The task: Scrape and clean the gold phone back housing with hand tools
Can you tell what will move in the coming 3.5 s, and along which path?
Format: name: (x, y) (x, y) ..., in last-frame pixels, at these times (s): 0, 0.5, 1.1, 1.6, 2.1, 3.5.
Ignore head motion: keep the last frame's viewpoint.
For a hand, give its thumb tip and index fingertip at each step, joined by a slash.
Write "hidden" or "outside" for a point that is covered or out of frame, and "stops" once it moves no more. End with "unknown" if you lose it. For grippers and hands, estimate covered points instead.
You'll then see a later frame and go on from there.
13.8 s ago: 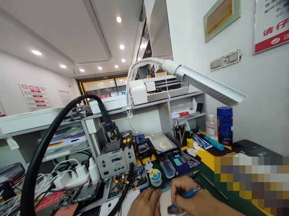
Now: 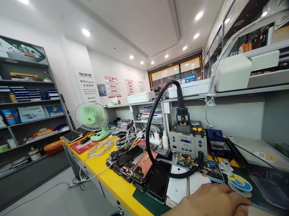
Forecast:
left hand: (251, 215)/(255, 206) (249, 214)/(253, 204) (247, 209)/(257, 208) (249, 210)/(258, 210) (249, 209)/(259, 212) (247, 206)/outside

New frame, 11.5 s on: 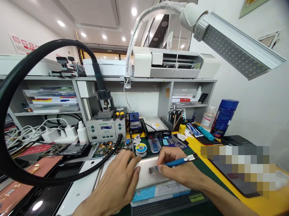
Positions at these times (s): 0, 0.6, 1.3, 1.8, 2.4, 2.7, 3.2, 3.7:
blue-handled scraper knife: (174, 163) (170, 164) (171, 160) (171, 161) (167, 168) (168, 168) (170, 159) (155, 149)
left hand: (138, 169)/(143, 163) (138, 168)/(141, 171) (138, 168)/(140, 173) (138, 167)/(140, 172) (139, 168)/(141, 170) (139, 167)/(141, 169) (136, 153)/(137, 151) (155, 147)/(151, 148)
right hand: (160, 170)/(160, 168) (157, 173)/(157, 173) (160, 170)/(161, 169) (161, 170)/(161, 169) (156, 174)/(156, 174) (155, 175)/(156, 175) (161, 167)/(161, 167) (149, 159)/(157, 165)

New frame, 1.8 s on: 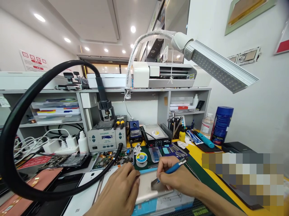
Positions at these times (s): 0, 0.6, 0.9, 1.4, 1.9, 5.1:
blue-handled scraper knife: (171, 170) (168, 178) (168, 178) (170, 169) (154, 159) (127, 148)
left hand: (139, 178)/(141, 184) (139, 179)/(142, 181) (139, 178)/(142, 180) (136, 163)/(137, 161) (154, 156)/(151, 157) (133, 148)/(125, 160)
right hand: (161, 180)/(161, 179) (157, 185)/(156, 185) (155, 186)/(157, 186) (162, 177)/(162, 177) (149, 168)/(157, 175) (194, 100)/(197, 101)

